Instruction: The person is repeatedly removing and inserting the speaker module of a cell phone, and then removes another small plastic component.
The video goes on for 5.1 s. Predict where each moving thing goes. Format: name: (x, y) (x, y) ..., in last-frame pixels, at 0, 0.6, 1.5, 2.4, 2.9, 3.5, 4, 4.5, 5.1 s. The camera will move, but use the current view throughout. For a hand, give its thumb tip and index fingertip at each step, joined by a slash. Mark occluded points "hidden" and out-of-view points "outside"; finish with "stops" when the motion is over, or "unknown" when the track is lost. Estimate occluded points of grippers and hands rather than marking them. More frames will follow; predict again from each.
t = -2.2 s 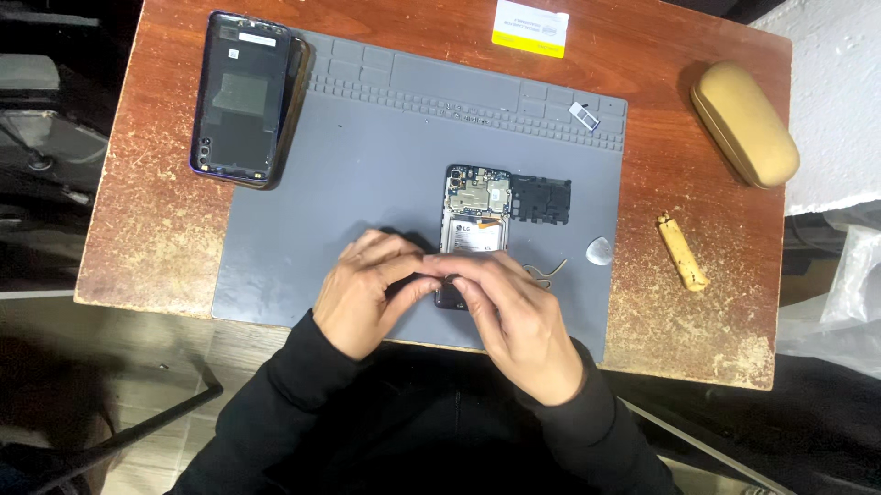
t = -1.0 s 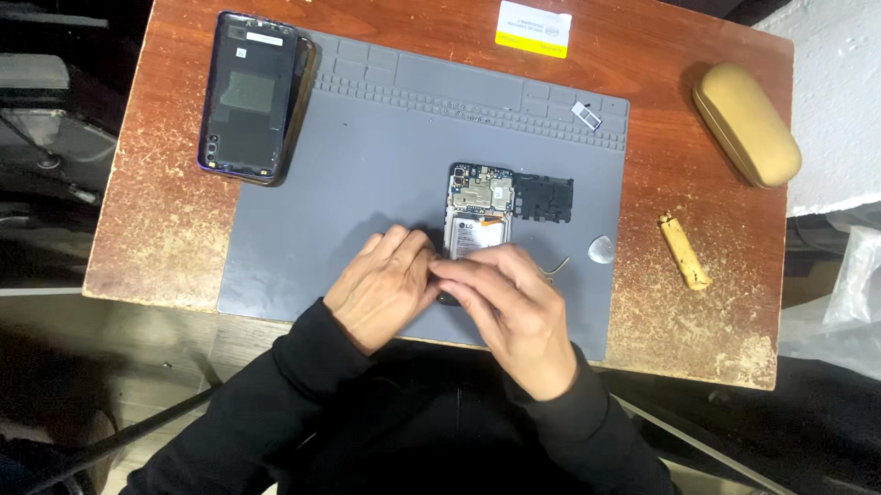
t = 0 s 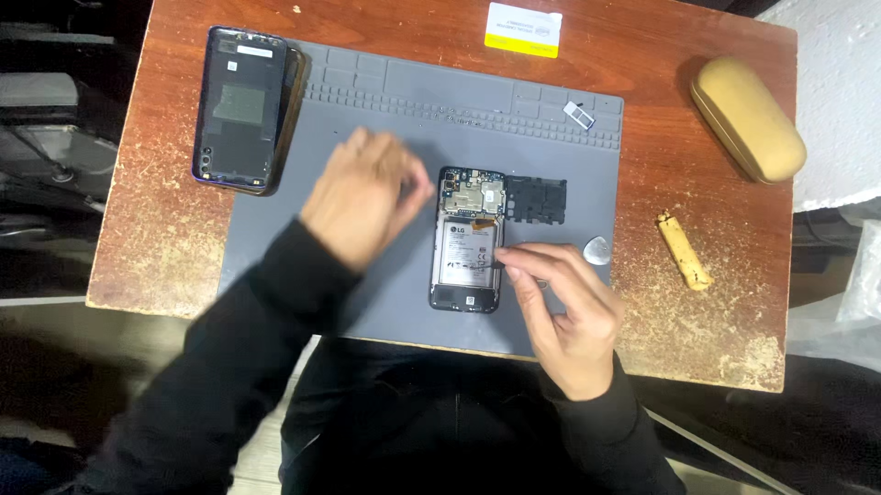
small black precision screwdriver: (498, 265) (531, 265) (443, 303) hidden hidden hidden hidden hidden hidden
left hand: (425, 188)/(412, 185) (417, 99)/(412, 118) (438, 312)/(423, 282) (434, 307)/(422, 282) (429, 305)/(420, 290) (425, 306)/(422, 297) (425, 304)/(421, 295) stops
right hand: (519, 260)/(497, 253) (550, 264)/(535, 258) (454, 305)/(453, 292) (434, 307)/(426, 291) (436, 313)/(416, 294) (423, 313)/(419, 298) (427, 308)/(422, 290) (435, 310)/(425, 295) (426, 324)/(419, 298)

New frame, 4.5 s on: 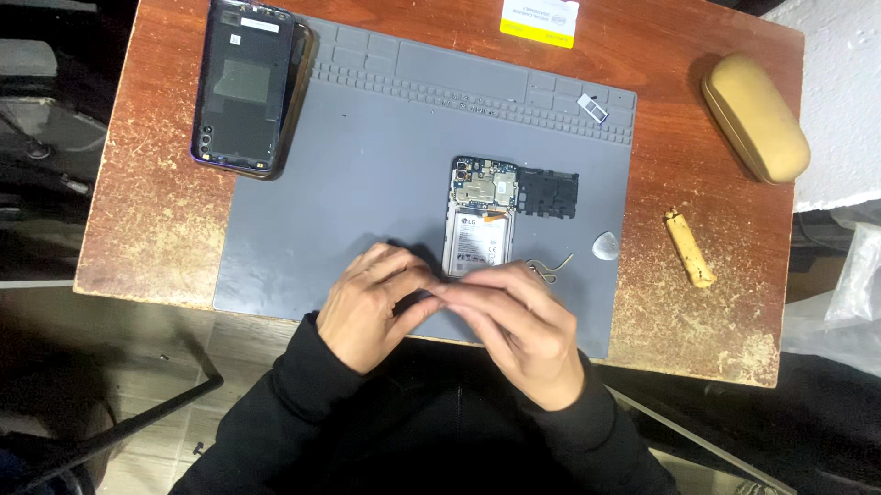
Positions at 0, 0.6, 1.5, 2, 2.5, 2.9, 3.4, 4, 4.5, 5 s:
small black precision screwdriver: hidden hidden hidden hidden hidden (475, 289) (479, 287) (484, 287) (491, 289) (534, 288)
left hand: (443, 301)/(434, 285) (437, 297)/(427, 283) (447, 292)/(428, 273) (442, 290)/(430, 276) (444, 283)/(425, 280) (437, 278)/(431, 286) (440, 294)/(433, 293) (440, 290)/(433, 292) (428, 253)/(418, 253) (435, 85)/(431, 93)
right hand: (454, 303)/(446, 287) (447, 317)/(440, 291) (458, 303)/(445, 282) (458, 307)/(438, 285) (470, 297)/(453, 279) (491, 290)/(481, 276) (495, 287)/(480, 278) (499, 289)/(486, 279) (508, 290)/(496, 281) (554, 293)/(545, 282)

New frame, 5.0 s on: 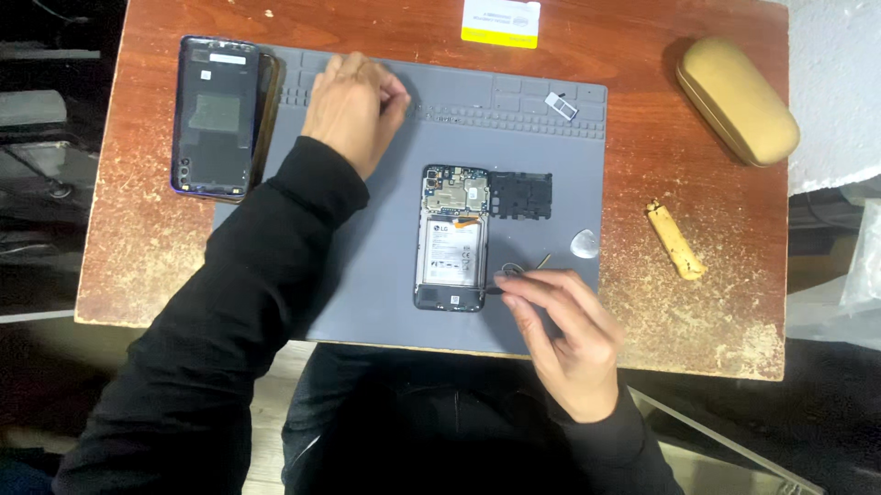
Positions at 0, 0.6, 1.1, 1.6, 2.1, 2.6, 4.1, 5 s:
small black precision screwdriver: (493, 290) (504, 300) (463, 307) (454, 307) (438, 307) hidden hidden hidden
left hand: (399, 96)/(396, 104) (399, 172)/(399, 167) (435, 312)/(429, 300) (433, 307)/(429, 299) (441, 309)/(438, 300) (449, 311)/(441, 299) (450, 305)/(433, 304) (451, 308)/(437, 296)
right hand: (512, 294)/(503, 283) (509, 304)/(524, 294) (472, 312)/(471, 300) (465, 314)/(467, 295) (448, 323)/(449, 301) (459, 317)/(453, 299) (453, 319)/(448, 306) (462, 317)/(448, 302)

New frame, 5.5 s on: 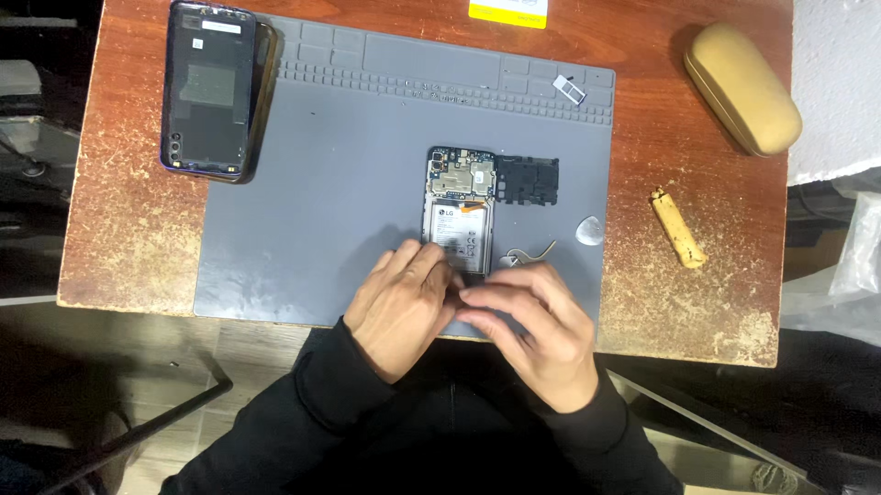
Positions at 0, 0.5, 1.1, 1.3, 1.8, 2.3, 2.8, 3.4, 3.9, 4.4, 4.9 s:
small black precision screwdriver: hidden hidden (516, 275) (515, 276) (528, 272) (473, 293) (449, 295) (443, 296) (435, 295) hidden hidden
left hand: (449, 294)/(437, 288) (460, 289)/(439, 286) (443, 264)/(437, 264) (411, 136)/(408, 139) (400, 78)/(397, 87) (431, 259)/(423, 241) (434, 297)/(421, 265) (433, 294)/(422, 266) (434, 296)/(423, 268) (440, 297)/(435, 291) (440, 298)/(436, 289)
right hand: (462, 312)/(469, 291) (480, 296)/(466, 281) (536, 276)/(529, 264) (536, 276)/(528, 265) (549, 274)/(543, 263) (482, 298)/(484, 284) (461, 299)/(461, 289) (458, 301)/(455, 291) (456, 302)/(440, 288) (440, 309)/(442, 290) (440, 306)/(441, 290)

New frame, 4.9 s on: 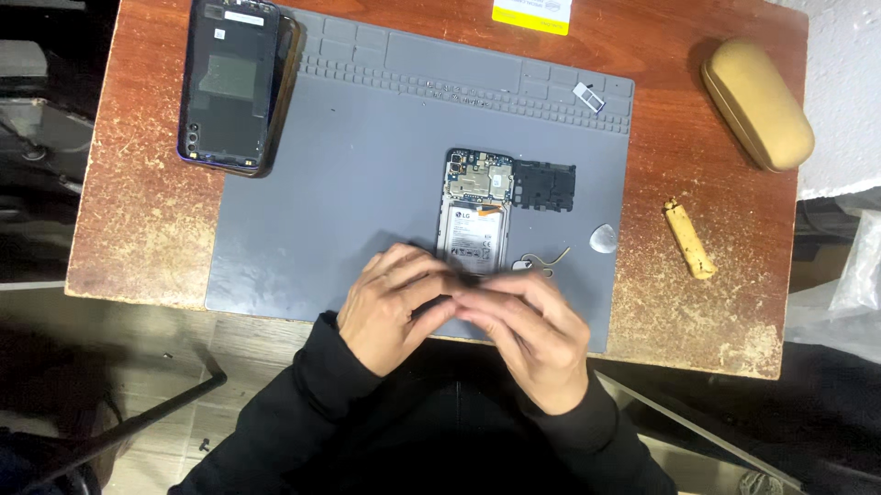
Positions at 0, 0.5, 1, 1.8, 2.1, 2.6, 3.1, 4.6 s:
right hand: (462, 309)/(464, 293) (483, 300)/(449, 296) (491, 293)/(482, 280) (480, 303)/(473, 289) (472, 306)/(455, 288) (481, 306)/(471, 297) (460, 318)/(464, 301) (477, 310)/(466, 293)

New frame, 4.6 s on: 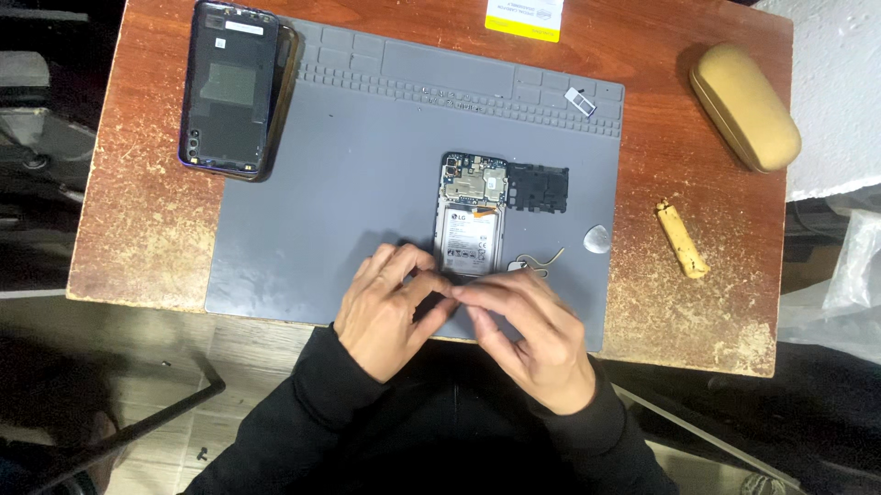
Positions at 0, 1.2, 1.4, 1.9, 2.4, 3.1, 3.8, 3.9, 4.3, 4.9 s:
small black precision screwdriver: hidden hidden hidden hidden (531, 280) (547, 274) (512, 294) (511, 295) (513, 293) (503, 294)
left hand: (455, 298)/(444, 294) (456, 297)/(447, 280) (455, 299)/(443, 293) (458, 293)/(443, 286) (422, 168)/(421, 163) (398, 95)/(403, 97) (487, 303)/(480, 286) stops
right hand: (473, 308)/(462, 291) (475, 310)/(457, 294) (465, 313)/(462, 299) (495, 302)/(471, 287) (553, 284)/(536, 274) (562, 278)/(560, 263) (523, 298)/(527, 290) (522, 298)/(527, 290) (521, 297)/(528, 290) (519, 302)/(514, 288)

